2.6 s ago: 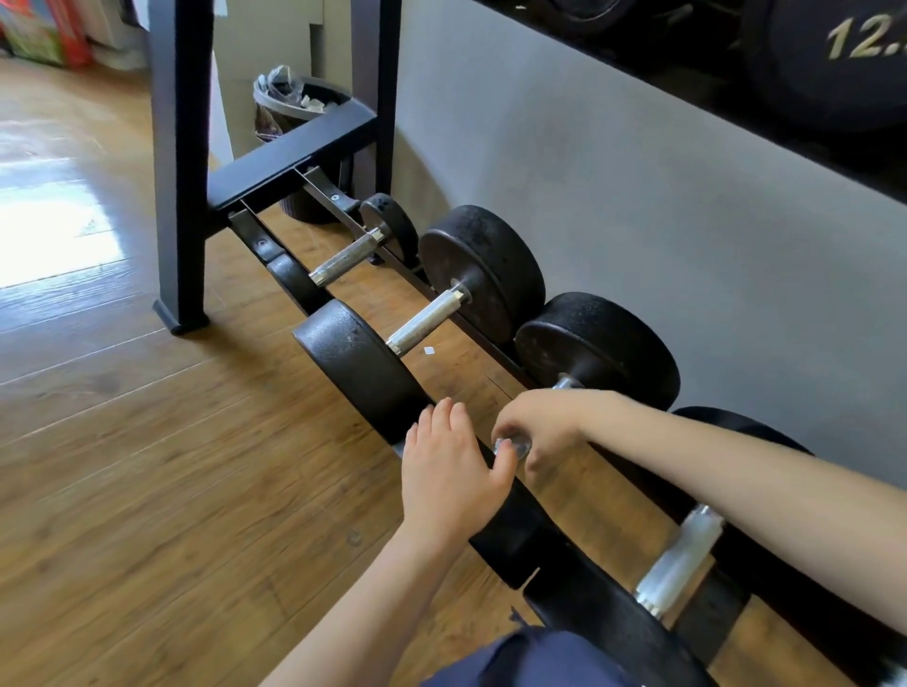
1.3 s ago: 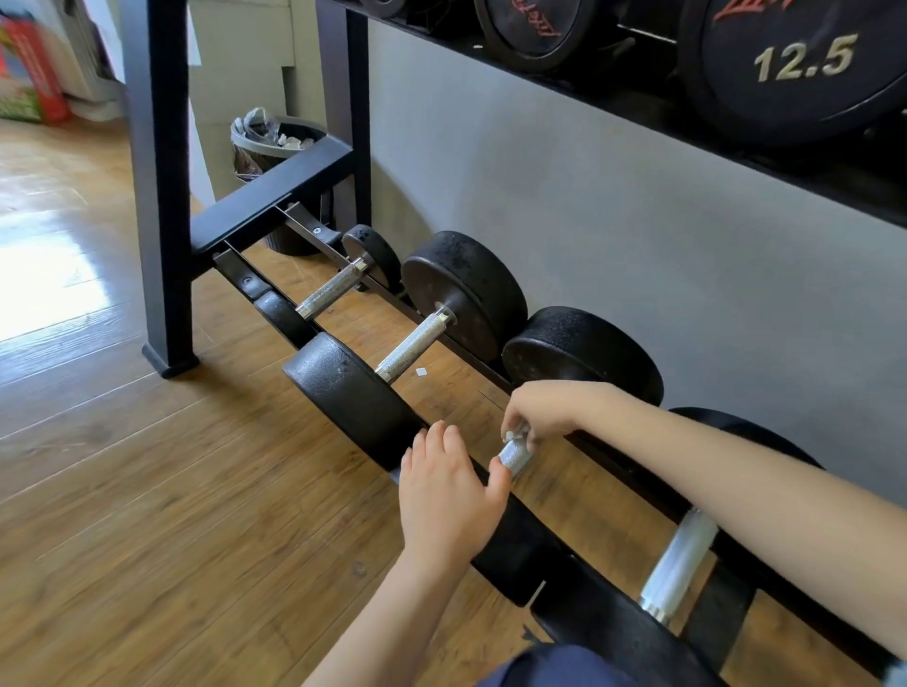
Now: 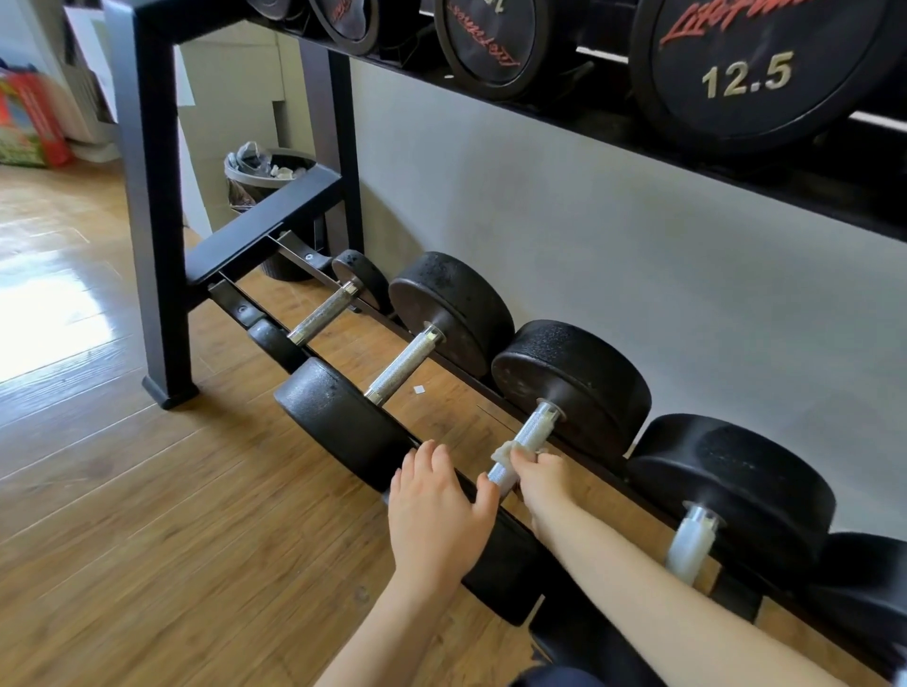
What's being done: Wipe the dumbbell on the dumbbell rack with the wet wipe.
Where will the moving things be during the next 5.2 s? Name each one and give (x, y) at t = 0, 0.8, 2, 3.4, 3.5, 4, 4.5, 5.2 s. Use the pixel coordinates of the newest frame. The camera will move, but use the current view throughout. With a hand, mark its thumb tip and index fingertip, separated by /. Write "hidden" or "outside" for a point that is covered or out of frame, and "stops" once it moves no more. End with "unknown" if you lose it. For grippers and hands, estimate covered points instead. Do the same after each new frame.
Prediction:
white wet wipe: (505, 453) (504, 466) (545, 445) hidden hidden hidden (496, 484) (492, 470)
right hand: (516, 447)/(521, 456) (499, 464)/(502, 467) (545, 449)/(543, 435) (543, 466)/(531, 416) (554, 469)/(542, 418) (551, 475)/(540, 419) (521, 488)/(487, 464) (510, 511)/(480, 472)

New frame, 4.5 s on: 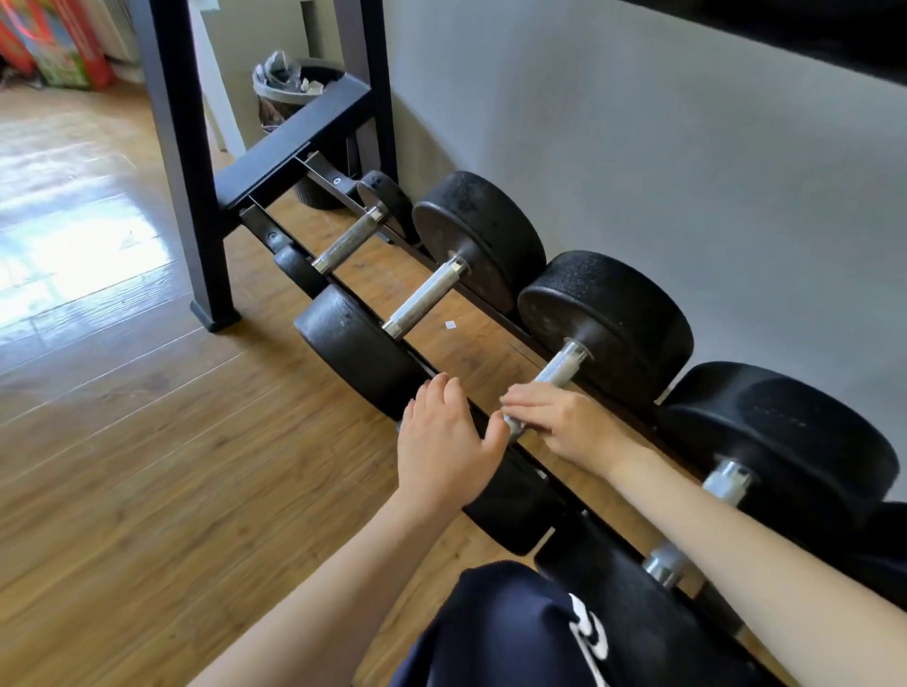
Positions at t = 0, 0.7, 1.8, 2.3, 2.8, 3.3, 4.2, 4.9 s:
white wet wipe: (512, 422) (507, 408) (506, 410) (534, 389) (464, 365) (385, 338) (341, 316) (314, 332)
left hand: (497, 405)/(456, 371) (501, 404)/(461, 380) (491, 403)/(461, 377) (493, 401)/(460, 373) (477, 389)/(454, 357) (390, 359)/(331, 334) (341, 348)/(295, 291) (352, 386)/(293, 293)
right hand: (538, 428)/(504, 402) (524, 449)/(494, 409) (536, 451)/(501, 422) (554, 399)/(531, 373) (538, 418)/(510, 396) (401, 334)/(376, 314) (349, 348)/(335, 332) (317, 334)/(316, 319)

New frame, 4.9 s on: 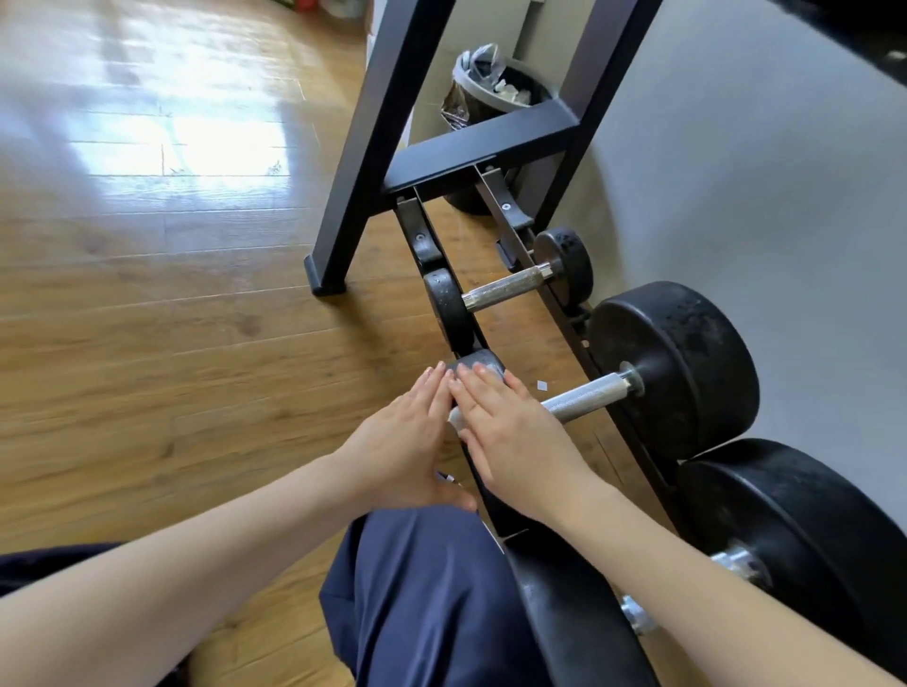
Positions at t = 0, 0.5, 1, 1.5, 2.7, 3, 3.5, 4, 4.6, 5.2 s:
white wet wipe: (462, 411) (466, 415) (486, 415) (583, 388) (718, 331) (694, 304) (750, 396) (656, 289) (702, 333) (577, 382)
left hand: (485, 501)/(457, 357) (486, 487)/(452, 360) (497, 487)/(479, 354) (546, 457)/(497, 344) (571, 439)/(515, 334) (563, 432)/(514, 333) (573, 435)/(515, 335) (572, 437)/(515, 334) (572, 439)/(513, 334) (558, 432)/(513, 336)
right hand: (470, 423)/(464, 390) (478, 419)/(466, 392) (504, 424)/(479, 389) (624, 406)/(595, 361) (676, 369)/(696, 318) (652, 326)/(670, 286) (661, 403)/(765, 387) (616, 318)/(635, 281) (686, 376)/(677, 331) (581, 433)/(563, 388)

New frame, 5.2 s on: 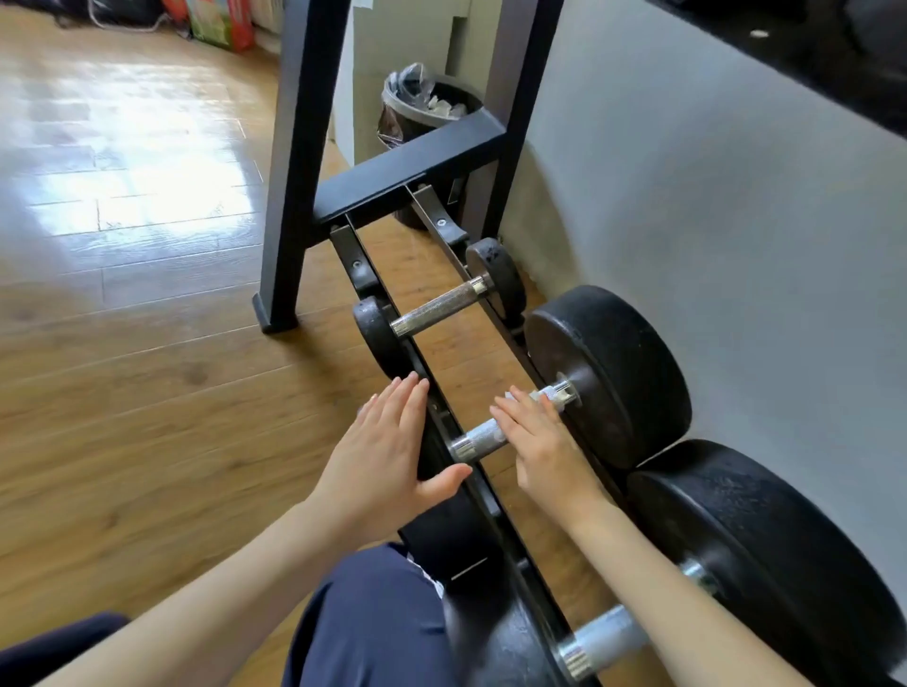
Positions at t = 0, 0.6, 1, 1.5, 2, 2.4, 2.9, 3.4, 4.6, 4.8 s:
white wet wipe: (513, 399) (515, 397) (516, 395) (494, 410) (495, 412) (496, 413) (491, 421) (475, 429) (544, 416) (519, 434)
right hand: (524, 452)/(499, 408) (485, 437)/(476, 416) (507, 428)/(497, 403) (483, 454)/(476, 421) (526, 413)/(519, 390) (498, 416)/(496, 402) (468, 434)/(483, 418) (463, 464)/(462, 426) (531, 410)/(530, 408) (522, 424)/(508, 424)

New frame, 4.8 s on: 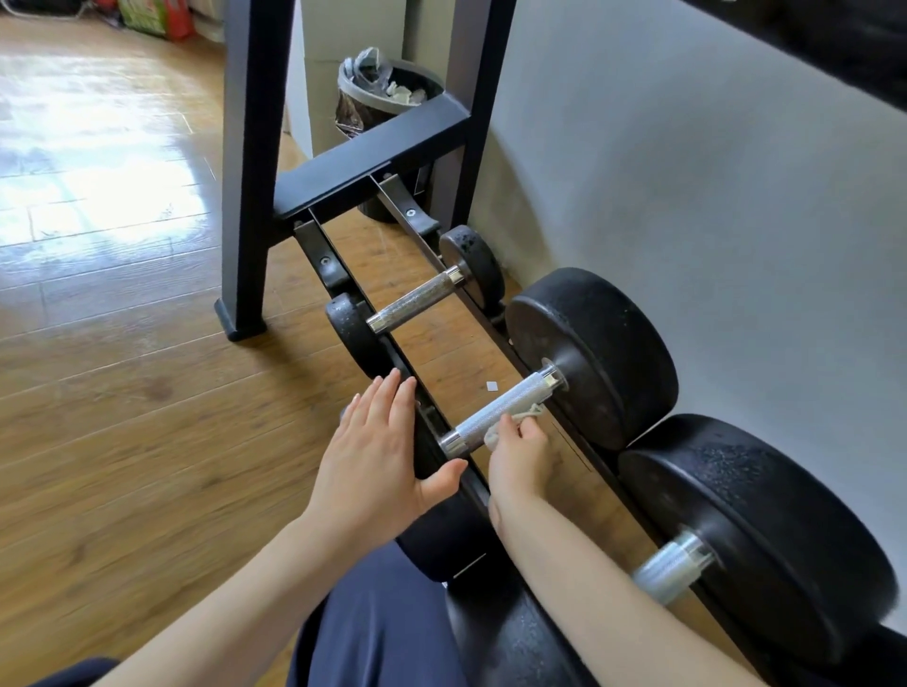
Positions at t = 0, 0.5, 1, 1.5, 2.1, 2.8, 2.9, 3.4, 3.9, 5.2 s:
white wet wipe: (510, 424) (504, 425) (479, 458) (525, 424) (510, 418) (511, 424) (544, 404) (514, 428) (477, 406) (453, 440)
right hand: (512, 413)/(498, 415) (507, 412)/(487, 421) (471, 437)/(465, 440) (516, 405)/(507, 405) (498, 409)/(491, 403) (502, 408)/(501, 404) (531, 388)/(529, 380) (513, 406)/(495, 415) (493, 446)/(470, 403) (490, 464)/(454, 446)

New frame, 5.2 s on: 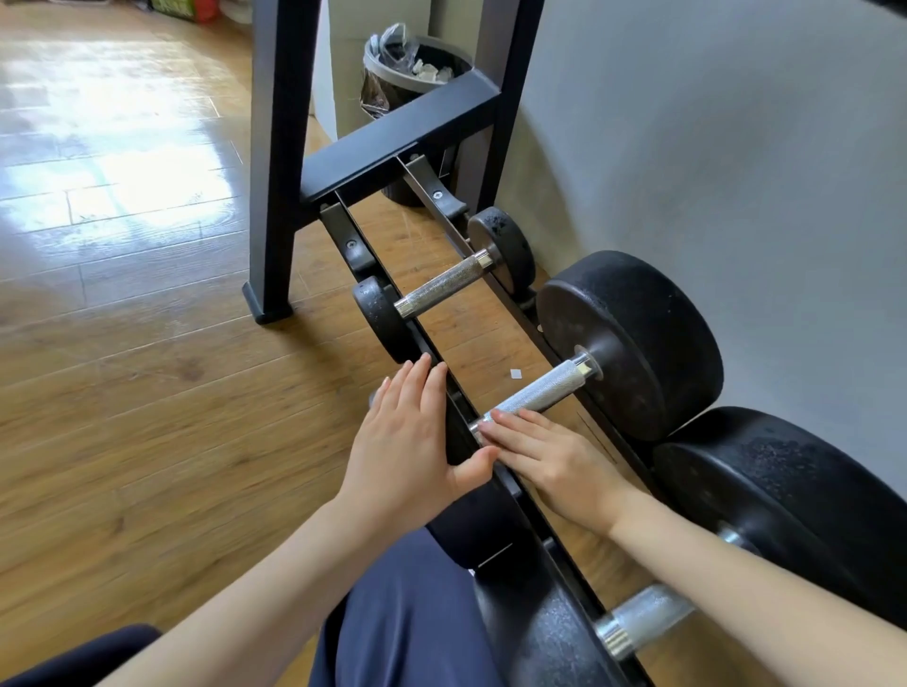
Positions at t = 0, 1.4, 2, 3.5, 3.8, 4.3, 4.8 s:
white wet wipe: (482, 426) (479, 410) (527, 372) (477, 418) (544, 370) (505, 392) (479, 414)
left hand: (495, 446)/(443, 347) (499, 446)/(441, 350) (496, 444)/(441, 344) (493, 445)/(442, 343) (499, 434)/(441, 339) (497, 433)/(441, 339) (490, 447)/(423, 344)
right hand: (519, 452)/(482, 433) (532, 473)/(494, 409) (557, 423)/(535, 368) (512, 439)/(477, 420) (569, 401)/(548, 367) (521, 416)/(509, 386) (523, 441)/(482, 415)

